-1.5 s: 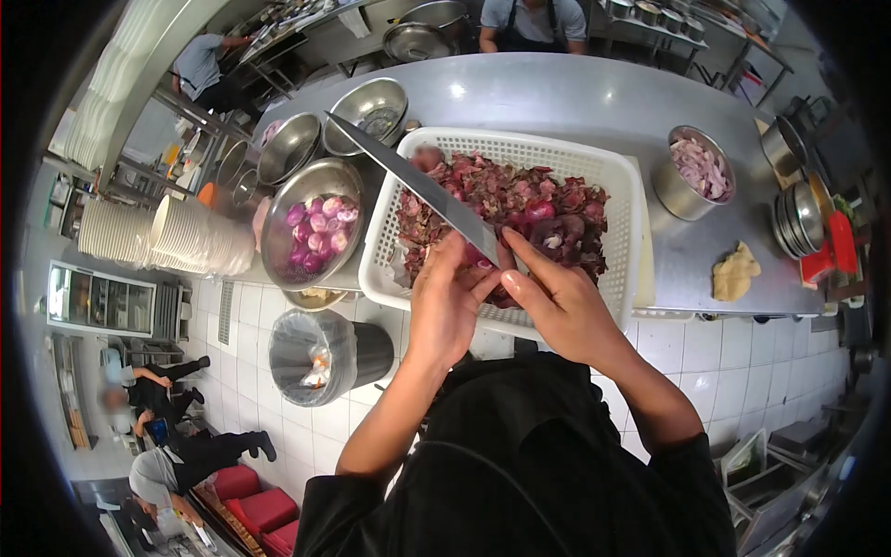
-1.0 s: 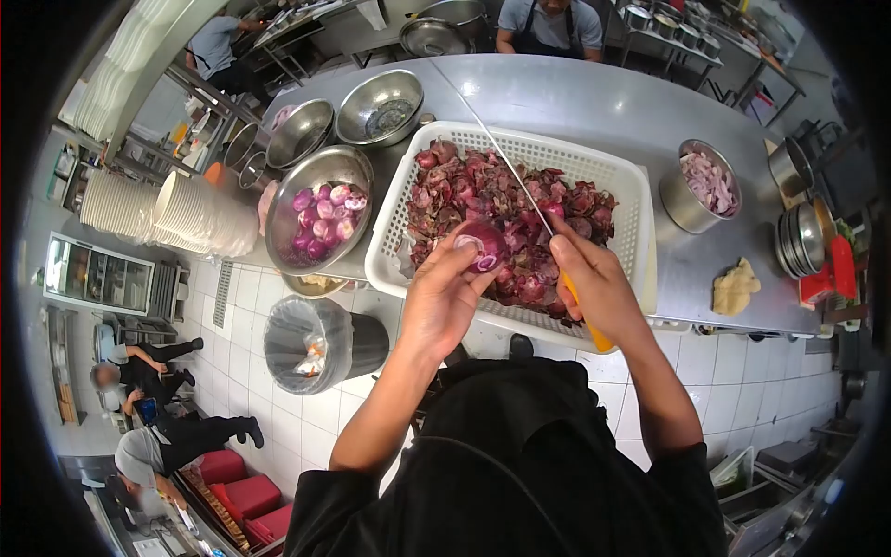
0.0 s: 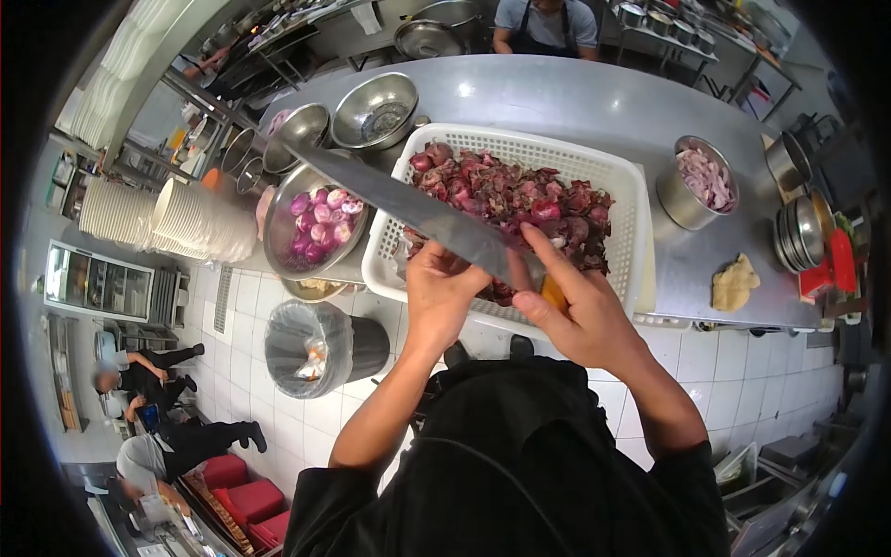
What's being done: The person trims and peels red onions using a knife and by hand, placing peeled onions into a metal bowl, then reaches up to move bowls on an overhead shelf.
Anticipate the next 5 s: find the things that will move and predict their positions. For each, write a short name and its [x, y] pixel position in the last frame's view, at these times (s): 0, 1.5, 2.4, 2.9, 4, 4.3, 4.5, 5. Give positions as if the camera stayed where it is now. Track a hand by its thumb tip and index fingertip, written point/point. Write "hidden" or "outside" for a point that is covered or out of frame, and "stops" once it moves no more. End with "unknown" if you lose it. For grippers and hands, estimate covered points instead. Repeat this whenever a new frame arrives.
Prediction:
large knife with orange handle: [452, 231] [510, 214] [449, 245] [452, 238] [510, 223] [458, 228] [446, 236] [449, 235]
peeled purple onion: [454, 259] [462, 241] hidden hidden [464, 241] [455, 251] stops
left hand: [494, 261]/[485, 239] [463, 254]/[451, 216] [487, 260]/[481, 235] [486, 267]/[482, 243] [465, 249]/[455, 211] [470, 252]/[462, 214] [484, 255]/[468, 218] [485, 258]/[469, 220]
right hand: [521, 301]/[532, 230] [537, 252]/[530, 224] [506, 305]/[519, 229] [503, 297]/[515, 240] [533, 252]/[527, 237] [507, 291]/[520, 231] [498, 300]/[516, 233] [500, 298]/[516, 234]

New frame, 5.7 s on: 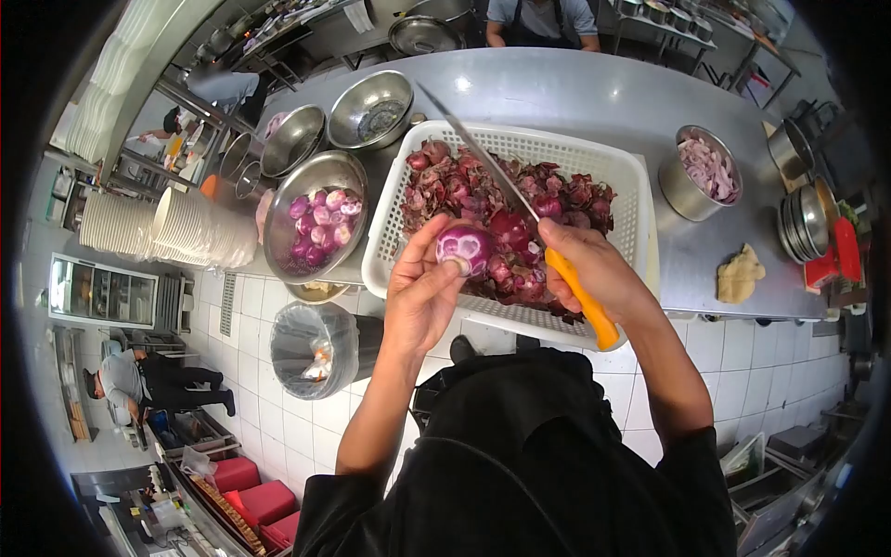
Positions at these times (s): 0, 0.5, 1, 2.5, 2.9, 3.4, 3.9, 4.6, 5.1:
large knife with orange handle: [521, 199] [498, 204] [490, 229] [585, 191] [585, 204] [599, 208] [602, 201] [610, 217] [544, 234]
peeled purple onion: [464, 248] [443, 264] [472, 302] hidden hidden hidden hidden hidden hidden
left hand: [454, 266]/[444, 215] [432, 282]/[434, 230] [456, 318]/[475, 231] [417, 254]/[420, 236] [461, 273]/[472, 265] [505, 283]/[513, 246] [516, 280]/[517, 237] [515, 277]/[507, 231] [456, 217]/[456, 183]
right hand: [544, 223]/[530, 247] [530, 254]/[530, 218] [529, 291]/[541, 202] [595, 256]/[614, 214] [596, 264]/[615, 214] [607, 271]/[629, 219] [615, 276]/[635, 221] [622, 288]/[644, 230] [589, 310]/[604, 253]

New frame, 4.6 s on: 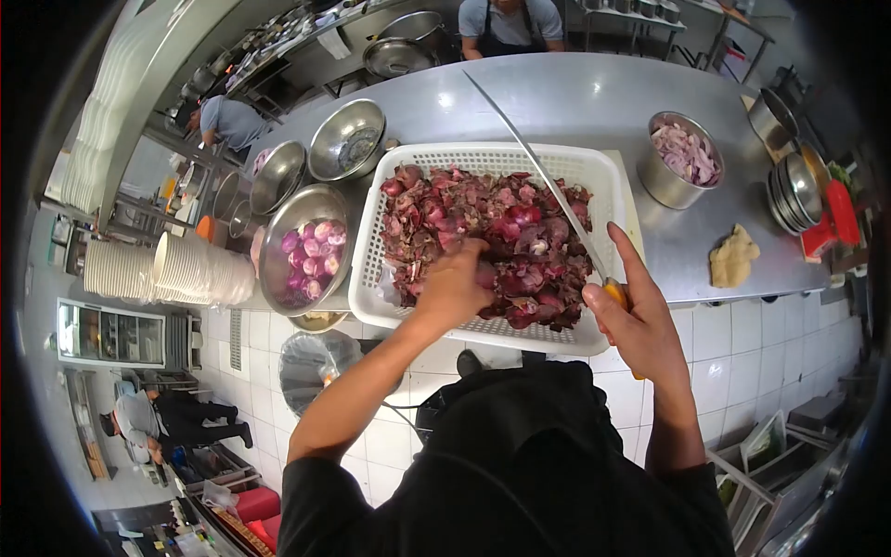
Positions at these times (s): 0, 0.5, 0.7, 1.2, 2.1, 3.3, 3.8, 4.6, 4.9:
large knife with orange handle: [574, 223] [512, 249] [513, 275] [515, 292] [498, 242] [502, 226] stops
unpeeled red onion: hidden [430, 236] [414, 235] [403, 237] [466, 272] [458, 276] [435, 286] [387, 305] [379, 295]
left hand: [494, 292]/[482, 247] [424, 241]/[424, 207] [426, 234]/[411, 208] [415, 240]/[397, 219] [480, 289]/[458, 251] [467, 289]/[444, 252] [447, 300]/[422, 268] [402, 321]/[374, 289] [394, 312]/[365, 282]
right hand: [591, 293]/[613, 230] [560, 319]/[574, 258] [561, 334]/[571, 274] [560, 344]/[570, 292] [517, 271]/[524, 240] [516, 262]/[510, 250] [527, 210]/[529, 202] [469, 80]/[455, 67] [464, 79]/[456, 67]

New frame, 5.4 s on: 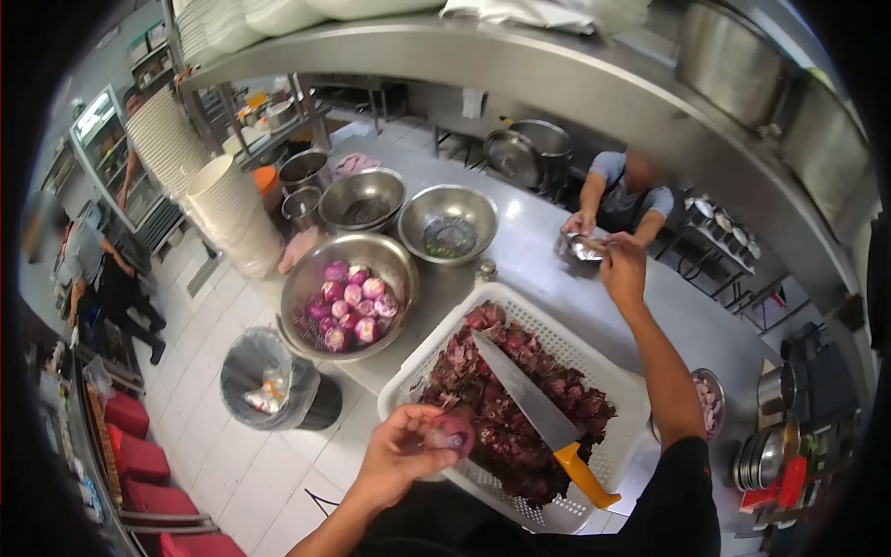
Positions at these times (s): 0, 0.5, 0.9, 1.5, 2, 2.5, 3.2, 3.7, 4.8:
unpeeled red onion: [448, 436] [454, 435] [415, 449] [360, 434] [371, 423] [370, 383] [399, 383] [376, 383] [285, 413]
brown wafer stick: [593, 245] [746, 403] hidden outside hidden hidden hidden hidden hidden
left hand: [452, 458]/[438, 414] [453, 451]/[454, 410] [411, 463]/[422, 421] [354, 449]/[364, 409] [363, 437]/[378, 398] [357, 393]/[369, 360] [382, 391]/[398, 355] [365, 401]/[373, 358] [287, 435]/[286, 391]
right hand: [609, 254]/[610, 247] [760, 463]/[796, 460] unknown

